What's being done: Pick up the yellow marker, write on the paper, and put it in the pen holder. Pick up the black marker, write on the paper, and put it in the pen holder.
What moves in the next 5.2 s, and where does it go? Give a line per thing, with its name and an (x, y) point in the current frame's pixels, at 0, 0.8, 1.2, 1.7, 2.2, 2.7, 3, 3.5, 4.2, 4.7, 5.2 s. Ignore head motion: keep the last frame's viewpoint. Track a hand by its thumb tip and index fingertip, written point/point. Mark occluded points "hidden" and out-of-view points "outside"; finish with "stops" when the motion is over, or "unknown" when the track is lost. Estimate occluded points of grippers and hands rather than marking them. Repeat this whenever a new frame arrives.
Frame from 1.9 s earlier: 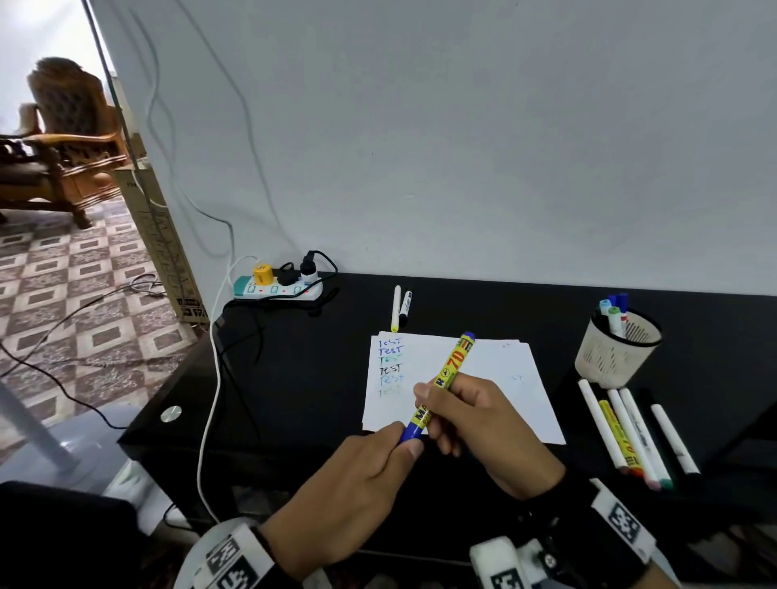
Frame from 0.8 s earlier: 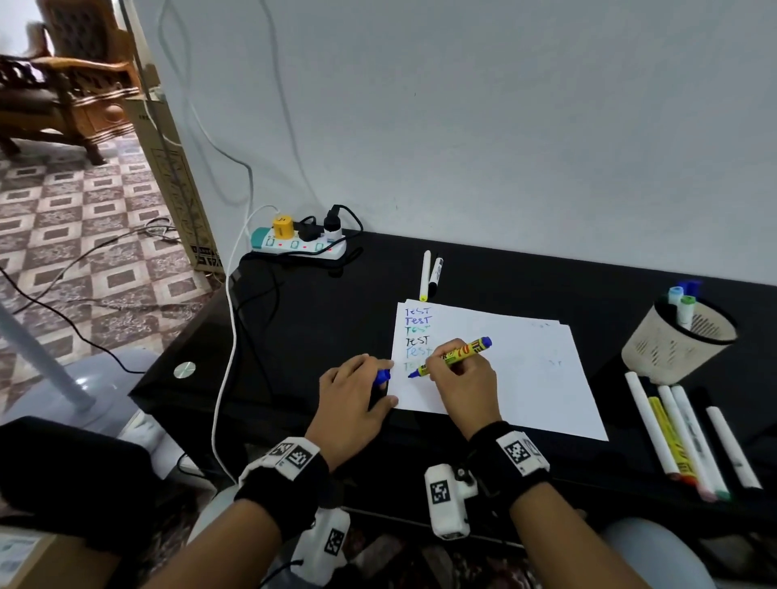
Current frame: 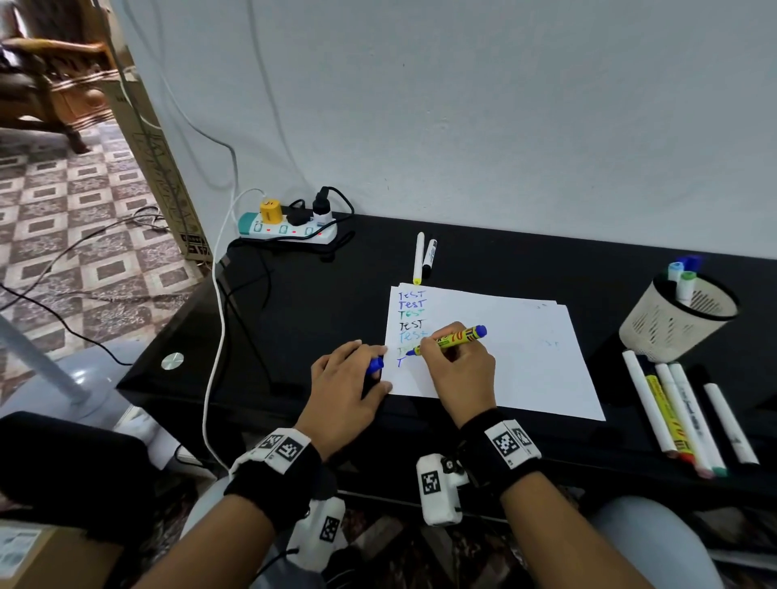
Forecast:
yellow marker with blue cap: (447, 340) (454, 342) (461, 339) (490, 334) (522, 345) (612, 341) (773, 230) (726, 295) (704, 293) stops
white marker with black cap: (429, 259) (429, 259) (429, 259) (429, 259) (429, 259) (429, 259) (429, 259) (429, 259) (430, 251) (447, 233) (455, 328)
left hand: (387, 377)/(386, 346) (387, 378)/(386, 346) (388, 378)/(386, 346) (385, 363)/(400, 343) (475, 393)/(466, 402) (576, 408)/(549, 408) (414, 370)/(408, 359) (390, 384)/(383, 345) (388, 395)/(380, 367) (389, 393)/(381, 367) (428, 361)/(432, 343)
right hand: (430, 338)/(433, 351) (439, 342)/(443, 354) (446, 338)/(447, 350) (477, 329)/(470, 335) (522, 340)/(515, 362) (605, 349)/(565, 361) outside/(775, 288) (743, 260)/(772, 246) (428, 254)/(436, 262) (447, 242)/(447, 256) (501, 314)/(500, 315)

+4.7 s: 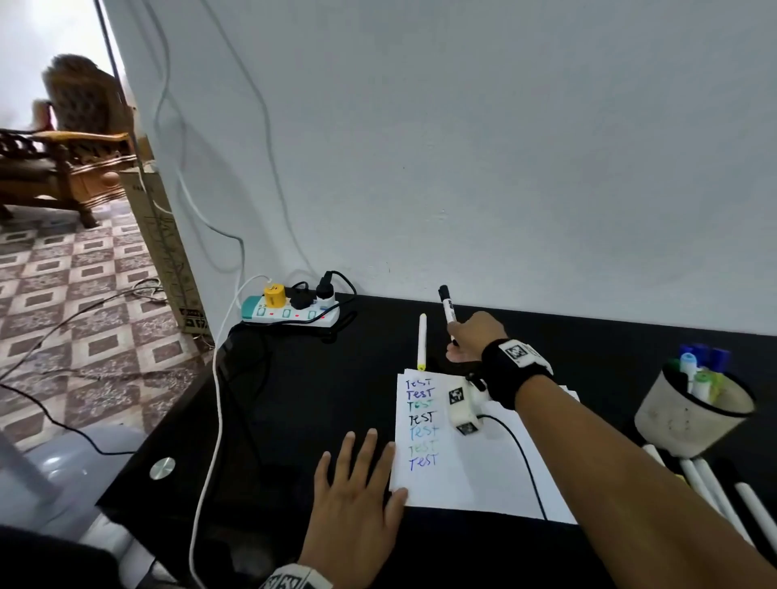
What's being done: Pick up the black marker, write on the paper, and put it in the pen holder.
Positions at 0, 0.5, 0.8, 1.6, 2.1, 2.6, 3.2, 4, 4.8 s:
white marker with black cap: (450, 318) (474, 441) (511, 466) (505, 443) (457, 461) (455, 466) (461, 468) (470, 466) (475, 465)
left hand: (399, 503)/(388, 468) (446, 482)/(449, 460) (491, 533)/(480, 566) (394, 497)/(380, 491) (403, 490)/(398, 463) stops
right hand: (452, 329)/(452, 343) (522, 430)/(521, 430) (485, 486)/(485, 510) (476, 450)/(473, 455) (430, 464)/(437, 468) (427, 467)/(437, 473) (434, 468)/(445, 474) (445, 463)/(457, 474) (452, 467)/(456, 472)

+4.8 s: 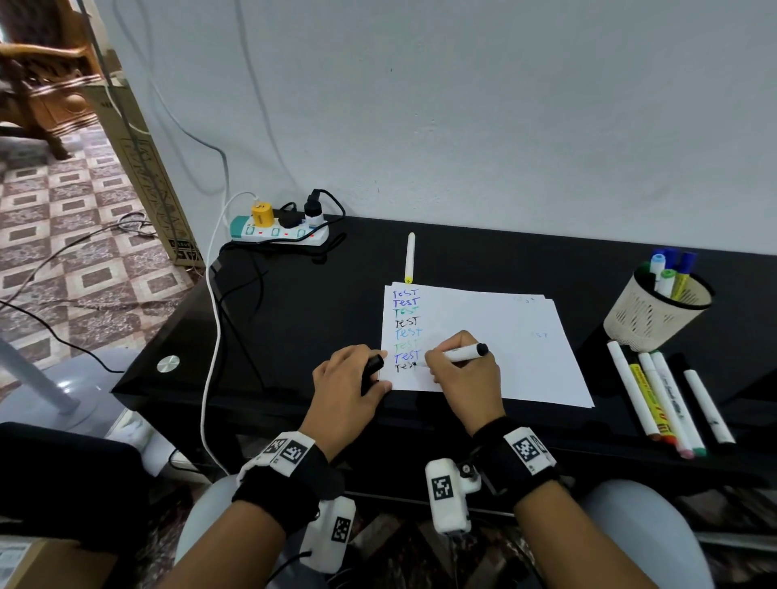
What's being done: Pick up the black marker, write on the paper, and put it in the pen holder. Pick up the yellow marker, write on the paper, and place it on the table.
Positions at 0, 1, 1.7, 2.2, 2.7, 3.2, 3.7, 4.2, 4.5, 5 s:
white marker with black cap: (453, 355) (489, 343) (551, 345) (647, 319) (706, 273) hidden hidden hidden hidden hidden
white marker with yellow ends: (409, 257) (409, 257) (409, 257) (409, 257) (409, 257) (409, 257) (410, 256) (437, 264) (467, 341) (498, 358)
left hand: (387, 376)/(384, 354) (388, 361)/(383, 352) (510, 391)/(491, 401) (518, 403)/(512, 348) (395, 387)/(381, 349) (393, 388)/(382, 354) (388, 391)/(376, 373) (388, 387)/(376, 371) (385, 364)/(393, 351) (472, 414)/(448, 446)
right hand: (432, 354)/(435, 359) (471, 341)/(471, 339) (515, 338)/(517, 353) (645, 309)/(608, 313) (742, 270)/(729, 275) (559, 233)/(558, 226) (399, 270)/(416, 269) (449, 248)/(456, 252) (485, 289)/(482, 302) (488, 343)/(487, 372)

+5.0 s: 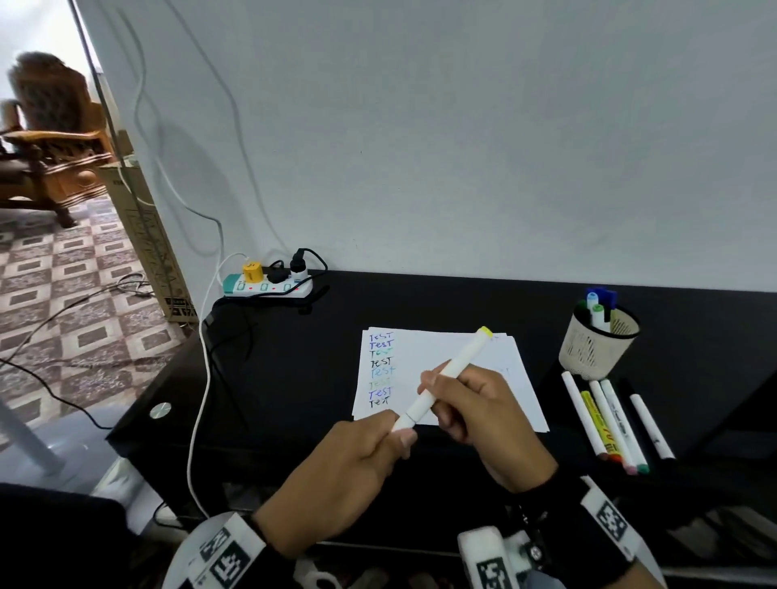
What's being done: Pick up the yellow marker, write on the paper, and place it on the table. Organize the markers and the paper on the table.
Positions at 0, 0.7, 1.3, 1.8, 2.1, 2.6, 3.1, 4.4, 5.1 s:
white marker with yellow ends: (439, 384) (418, 383) (413, 396) (414, 395) (416, 398) (425, 389) (460, 358) (667, 399) (634, 412)
left hand: (414, 429)/(397, 459) (357, 410)/(354, 394) (356, 410)/(360, 384) (356, 411)/(360, 385) (356, 412)/(360, 386) (356, 412)/(359, 396) (381, 389)/(375, 404) (372, 425)/(369, 397) (369, 435)/(366, 402)
right hand: (429, 371)/(430, 395) (395, 384)/(402, 384) (388, 401)/(400, 401) (389, 400)/(401, 402) (390, 401)/(403, 403) (400, 388)/(410, 391) (437, 341)/(443, 361) (647, 396)/(646, 392) (627, 431)/(621, 407)

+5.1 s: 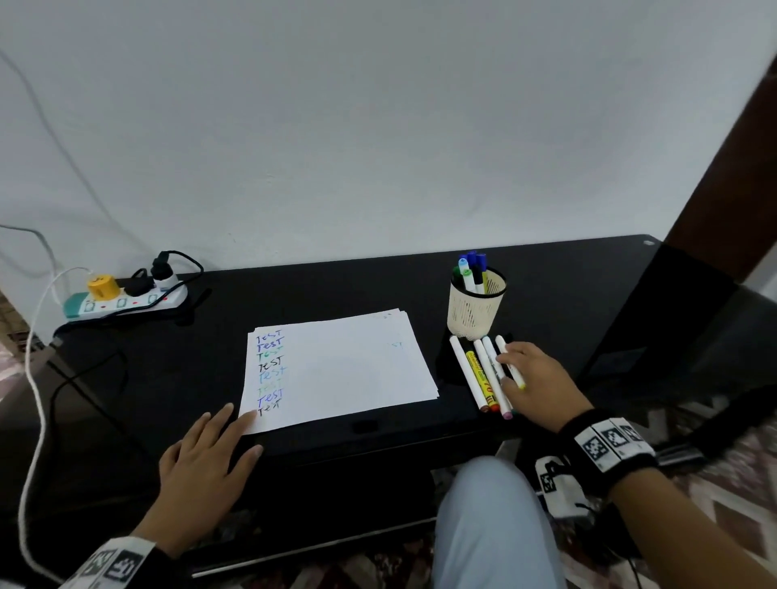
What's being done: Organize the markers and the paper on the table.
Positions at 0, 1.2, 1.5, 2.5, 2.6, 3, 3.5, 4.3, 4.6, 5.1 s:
cream mesh pen holder: (475, 304) (475, 304) (475, 304) (475, 304) (475, 304) (475, 304) (475, 304) (475, 304) (472, 305) (381, 267)
white marker with dark cap: hidden (490, 359) (511, 370) (511, 370) (511, 370) (511, 370) (511, 370) hidden hidden hidden
left hand: (256, 445)/(252, 411) (260, 442)/(250, 404) (267, 427)/(248, 381) (265, 393)/(251, 360) (262, 384)/(249, 357) (265, 380)/(262, 356) (261, 422)/(264, 383) (261, 419)/(263, 381) (263, 422)/(249, 377) (240, 433)/(221, 391)
right hand: (505, 381)/(499, 360) (463, 363)/(473, 338) (411, 386)/(427, 362) (401, 367)/(420, 360) (401, 361)/(420, 361) (404, 357)/(420, 343) (419, 406)/(415, 369) (460, 288)/(491, 253) (458, 308)/(500, 261) (367, 267)/(397, 244)

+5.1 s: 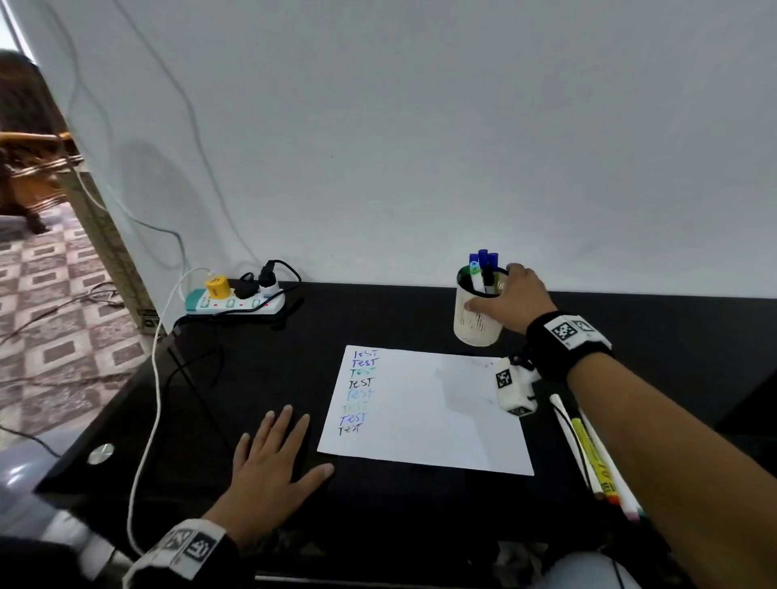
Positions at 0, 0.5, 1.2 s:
cream mesh pen holder: (481, 306) (408, 301) (410, 303)
left hand: (326, 467)/(307, 410) (324, 465)/(306, 408) (332, 451)/(313, 406)
right hand: (467, 305)/(500, 283) (397, 303)/(427, 278) (495, 471)/(507, 402)

